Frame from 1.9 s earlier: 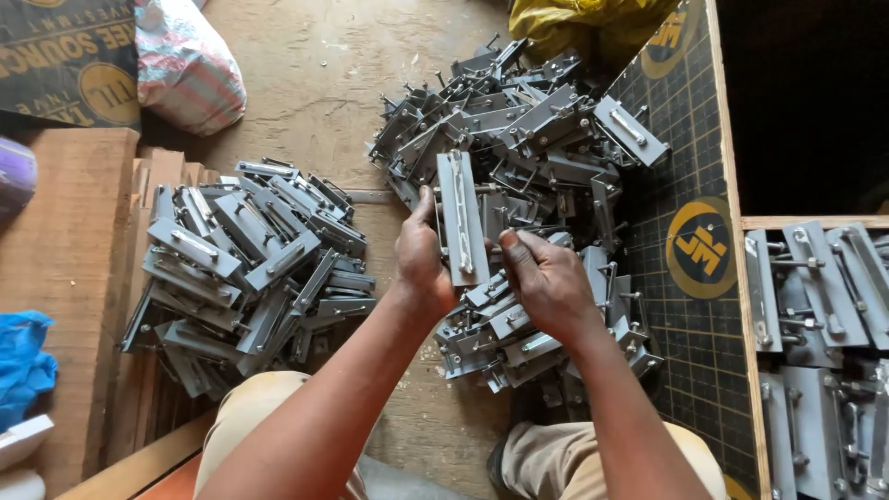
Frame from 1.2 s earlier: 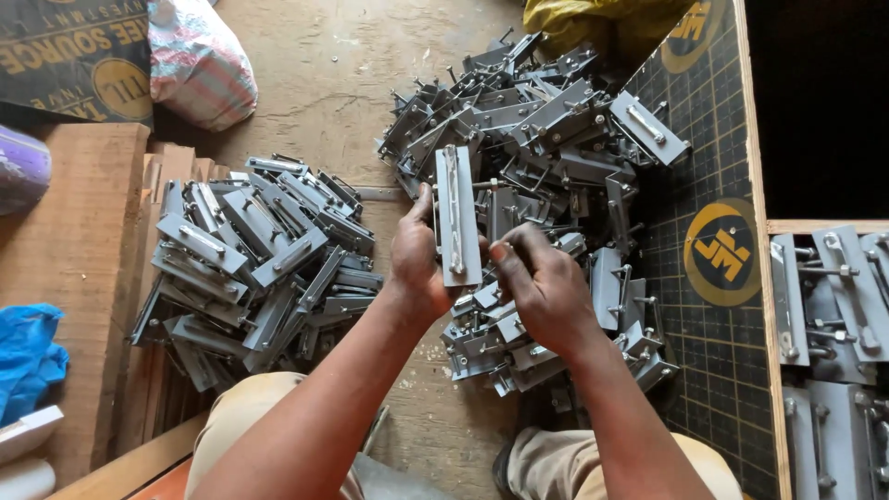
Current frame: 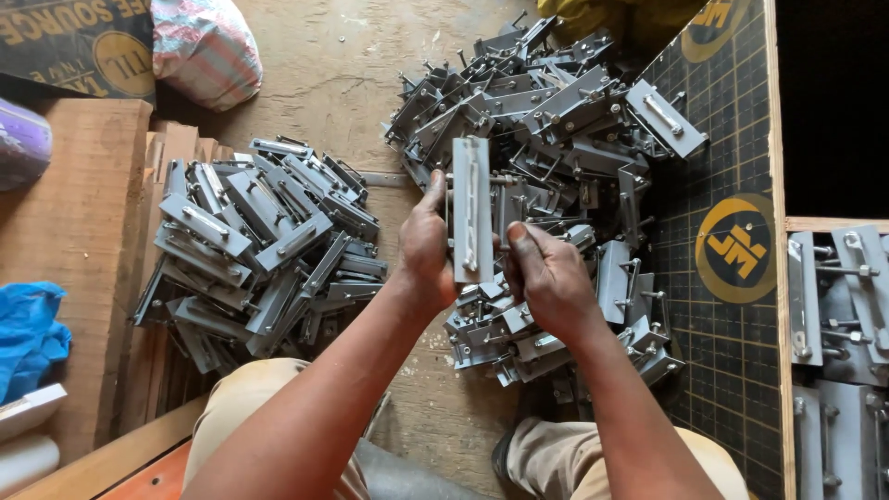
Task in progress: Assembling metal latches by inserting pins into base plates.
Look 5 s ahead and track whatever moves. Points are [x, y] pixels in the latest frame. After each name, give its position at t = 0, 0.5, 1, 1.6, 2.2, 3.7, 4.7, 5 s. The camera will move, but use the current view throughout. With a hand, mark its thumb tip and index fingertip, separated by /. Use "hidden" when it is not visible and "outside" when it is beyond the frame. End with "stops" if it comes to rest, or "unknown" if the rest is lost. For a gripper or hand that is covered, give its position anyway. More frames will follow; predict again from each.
grey metal latch with bolts: [472, 211] [475, 212] [475, 211] [483, 221] [485, 222] [512, 252] [513, 235] [507, 250]
left hand: [444, 160]/[471, 185] [448, 166]/[473, 192] [441, 171]/[466, 197] [457, 173]/[485, 204] [460, 172]/[483, 203] [502, 193]/[526, 235] [533, 233]/[517, 200] [518, 235]/[516, 213]
right hand: [512, 224]/[504, 286] [521, 218]/[515, 297] [501, 248]/[505, 250] [520, 237]/[515, 285] [554, 208]/[544, 219] [565, 204]/[535, 259] [549, 209]/[542, 277] [568, 207]/[559, 216]

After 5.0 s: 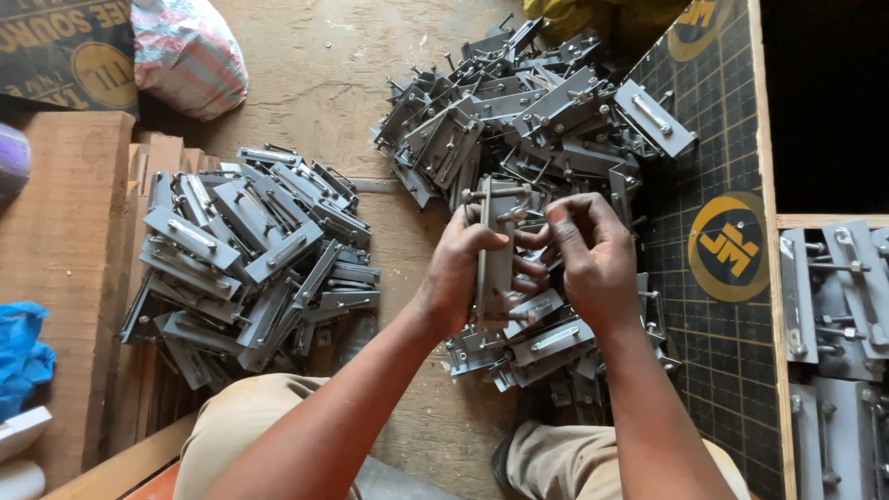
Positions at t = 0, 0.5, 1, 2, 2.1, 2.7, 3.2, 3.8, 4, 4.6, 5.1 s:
grey metal latch with bolts: [497, 253] [509, 257] [508, 256] [507, 255] [509, 255] [512, 253] stops
left hand: [508, 237]/[505, 215] [522, 243]/[518, 195] [505, 256]/[505, 179] [505, 257]/[501, 167] [504, 258]/[500, 161] [513, 258]/[509, 160] [515, 260]/[503, 166] [518, 266]/[513, 172] [518, 264]/[511, 170] [519, 270]/[515, 177] [536, 263]/[529, 183]
right hand: [557, 207]/[548, 217] [551, 211]/[542, 223] [539, 222]/[539, 213] [538, 220]/[542, 222] [534, 223]/[535, 222] [560, 204]/[549, 221] [556, 209]/[547, 218] [553, 201]/[540, 251] [559, 201]/[542, 239] [551, 199]/[540, 250] [551, 198]/[542, 254]

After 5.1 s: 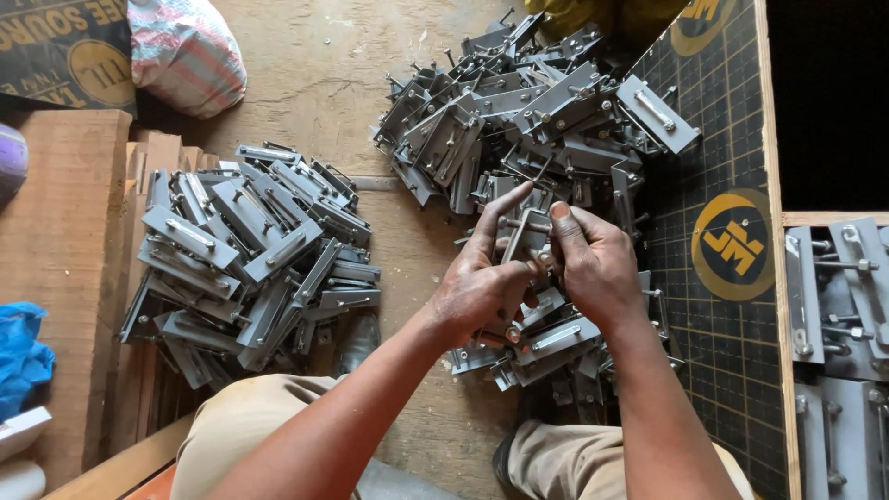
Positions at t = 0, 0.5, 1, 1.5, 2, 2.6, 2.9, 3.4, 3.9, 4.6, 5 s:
grey metal latch with bolts: [517, 258] [450, 228] [440, 219] [433, 219] [439, 214] [450, 208] [448, 211] [442, 216] [439, 223] [451, 218] [457, 222]
left hand: [537, 264]/[529, 182] [449, 193]/[407, 175] [446, 189]/[452, 191] [452, 198]/[429, 181] [458, 198]/[438, 182] [394, 157]/[473, 175] [373, 164]/[477, 181] [391, 174]/[424, 179] [392, 176]/[420, 175] [465, 212]/[437, 186] [473, 218]/[446, 183]
right hand: [552, 197]/[543, 254] [509, 246]/[498, 241] [487, 263]/[511, 200] [483, 255]/[510, 195] [486, 254]/[496, 226] [478, 257]/[492, 228] [461, 279]/[488, 227] [472, 278]/[485, 215] [465, 290]/[482, 229] [492, 275]/[491, 247] [493, 275]/[489, 266]

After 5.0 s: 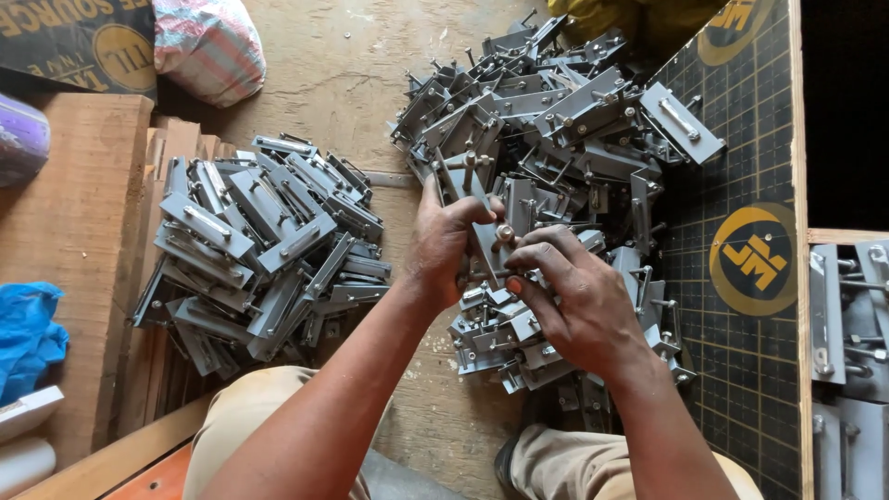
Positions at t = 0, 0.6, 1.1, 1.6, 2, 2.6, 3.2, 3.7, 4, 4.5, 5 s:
grey metal latch with bolts: [478, 219] [485, 215] [481, 220] [483, 204] [478, 202] [483, 212] [482, 200] [467, 201] [466, 201] [465, 202] [467, 211]
left hand: [493, 216]/[468, 181] [500, 206]/[481, 177] [496, 221]/[494, 172] [504, 216]/[493, 171] [504, 215]/[490, 172] [498, 219]/[497, 167] [510, 230]/[490, 172] [490, 218]/[476, 160] [489, 214]/[475, 160] [488, 214]/[474, 164] [482, 215]/[469, 168]
right hand: [511, 275]/[508, 265] [515, 275]/[506, 265] [511, 277]/[513, 275] [524, 243]/[519, 297] [511, 257]/[513, 258] [516, 246]/[520, 296] [518, 248]/[517, 307] [515, 253]/[510, 258] [529, 243]/[509, 247] [524, 253]/[512, 251] [516, 255]/[509, 264]

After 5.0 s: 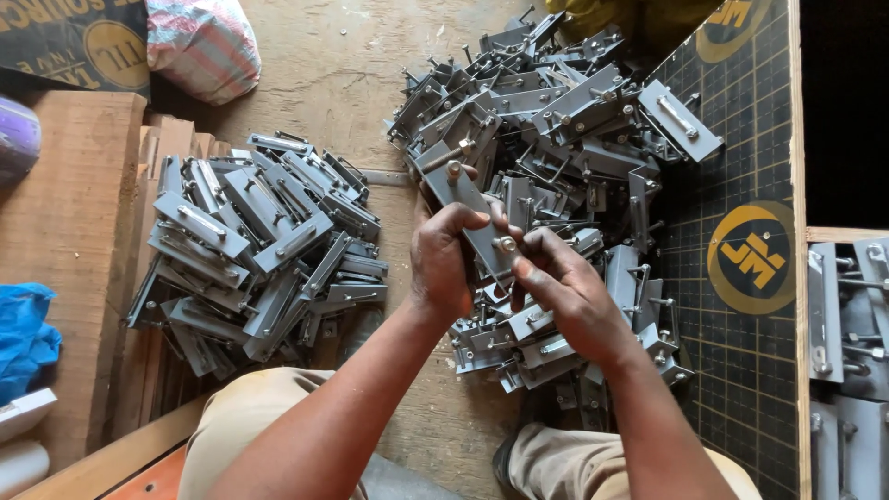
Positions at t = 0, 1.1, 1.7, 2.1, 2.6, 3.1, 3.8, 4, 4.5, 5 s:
grey metal latch with bolts: [467, 214] [477, 226] [478, 227] [479, 227] [476, 226] [476, 228] [477, 223] [472, 224] [456, 218] [457, 219]
left hand: [482, 219]/[469, 171] [483, 216]/[488, 182] [482, 216]/[485, 184] [481, 218]/[485, 181] [481, 210]/[486, 182] [480, 214]/[486, 186] [488, 213]/[498, 199] [480, 209]/[502, 207] [479, 196]/[448, 196] [488, 189]/[450, 187]
right hand: [517, 259]/[510, 268] [519, 266]/[511, 257] [520, 267]/[518, 249] [514, 273]/[512, 252] [508, 281]/[507, 257] [506, 272]/[509, 263] [508, 267]/[508, 251] [504, 272]/[510, 249] [472, 276]/[503, 247] [478, 275]/[493, 253]

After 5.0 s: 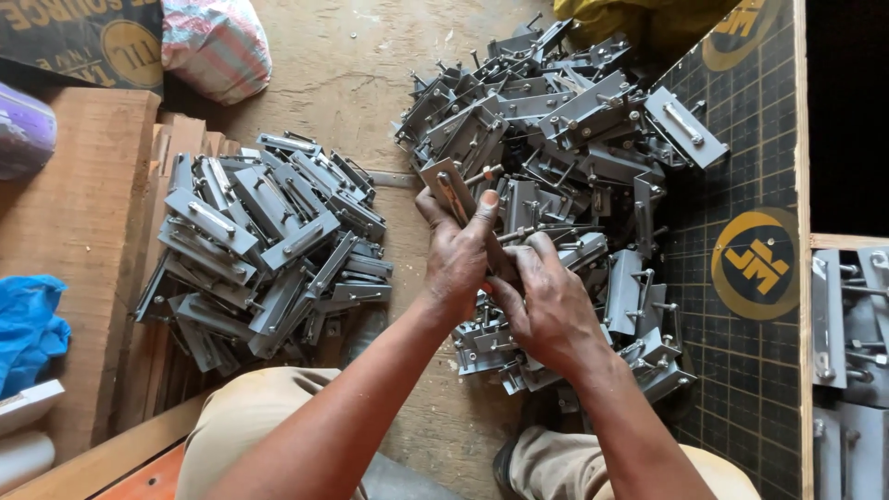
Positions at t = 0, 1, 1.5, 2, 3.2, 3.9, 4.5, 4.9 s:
grey metal latch with bolts: [469, 222] [441, 227] [387, 258] [228, 290] [238, 300] stops
grey metal latch with bolts: [575, 254] [575, 254] [575, 254] [575, 254] [575, 254] [577, 257] [614, 192] [560, 244]
left hand: [502, 193]/[463, 190] [474, 222]/[446, 213] [402, 242]/[398, 244] [333, 217]/[333, 219] [487, 195]/[484, 208] [522, 227]/[515, 240] [516, 211]/[513, 223] [547, 188]/[562, 217]
right hand: [489, 277]/[504, 256] [477, 271]/[489, 226] [409, 308]/[412, 236] [263, 322]/[241, 266] [530, 285]/[532, 261] [569, 253]/[581, 256] [635, 168]/[637, 182] [589, 217]/[583, 207]

